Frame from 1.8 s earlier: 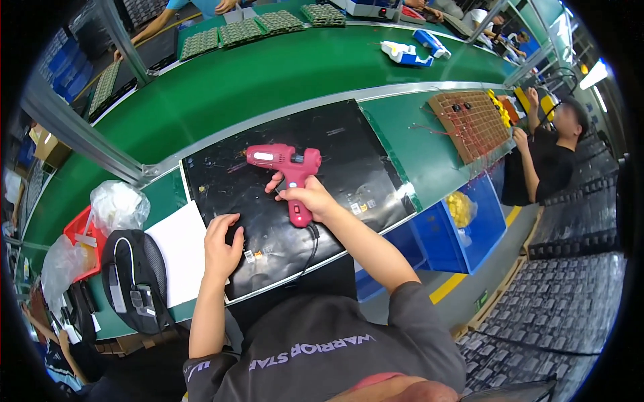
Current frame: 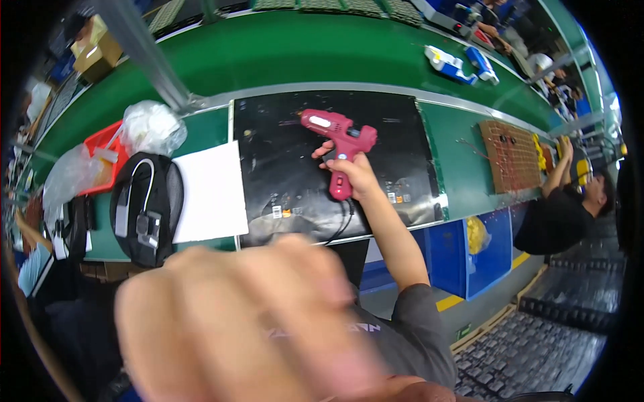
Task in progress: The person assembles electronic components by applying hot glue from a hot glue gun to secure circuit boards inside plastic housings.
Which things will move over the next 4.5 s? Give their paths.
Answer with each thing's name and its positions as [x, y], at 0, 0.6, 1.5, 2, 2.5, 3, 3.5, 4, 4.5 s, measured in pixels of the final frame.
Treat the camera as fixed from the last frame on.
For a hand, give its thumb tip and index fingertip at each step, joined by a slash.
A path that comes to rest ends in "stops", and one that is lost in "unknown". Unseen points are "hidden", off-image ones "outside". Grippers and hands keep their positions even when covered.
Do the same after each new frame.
pink hot glue gun: [343, 138] [346, 140] [354, 149] [333, 145] [354, 135] [401, 147] [385, 156] [367, 175] [360, 199]
white and blue plastic housing with yellow part and red wire: [449, 65] [449, 65] [434, 62] [430, 56] [343, 62] [299, 186] [304, 194] [304, 192] [301, 201]
left hand: [163, 372]/outside [147, 374]/outside [415, 61]/[419, 55] [413, 55]/[412, 47] [301, 99]/[291, 83] [268, 234]/[265, 223] [289, 240]/[287, 219] [271, 196]/[261, 175] [284, 171]/[283, 160]
right hand: [330, 163]/[326, 145] [331, 163]/[328, 147] [319, 158]/[322, 139] [319, 171]/[317, 153] [339, 158]/[338, 140] [378, 168]/[380, 148] [368, 190]/[365, 165] [356, 211]/[351, 184] [356, 233]/[347, 212]

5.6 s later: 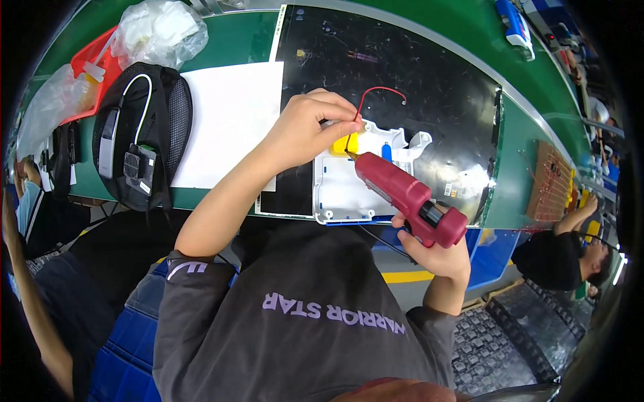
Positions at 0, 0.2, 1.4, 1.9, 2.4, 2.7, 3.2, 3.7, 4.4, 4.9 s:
left hand: [353, 129]/[354, 124] [354, 130]/[355, 125] [352, 130]/[353, 126] [348, 136]/[350, 132] [349, 142]/[350, 136] [349, 142]/[348, 138] unknown

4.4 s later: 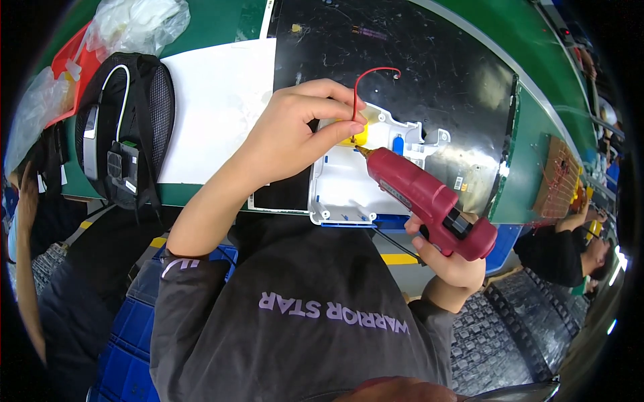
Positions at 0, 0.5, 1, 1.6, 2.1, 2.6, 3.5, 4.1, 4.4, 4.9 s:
pink hot glue gun: [430, 203] [426, 206] [425, 206] [427, 208] [444, 213] [448, 221] [468, 221] [494, 246] [484, 241] [504, 276]
white and blue plastic housing with yellow part and red wire: [364, 168] [364, 168] [364, 168] [364, 168] [364, 168] [368, 173] [376, 171] [387, 184] [387, 174] [397, 86]
left hand: [352, 126]/[354, 125] [353, 128]/[358, 124] [352, 127]/[357, 123] [352, 129]/[357, 124] [354, 129]/[358, 123] [357, 130]/[363, 112] [341, 124]/[340, 105] [350, 134]/[353, 115] [343, 119]/[349, 98] [340, 21]/[345, 9]
right hand: [418, 243]/[420, 218] [413, 242]/[417, 225] [412, 242]/[415, 225] [412, 245]/[416, 227] [425, 257]/[429, 222] [430, 267]/[433, 232] [440, 268]/[446, 236] [460, 283]/[470, 264] [450, 280]/[464, 255] [473, 294]/[483, 286]

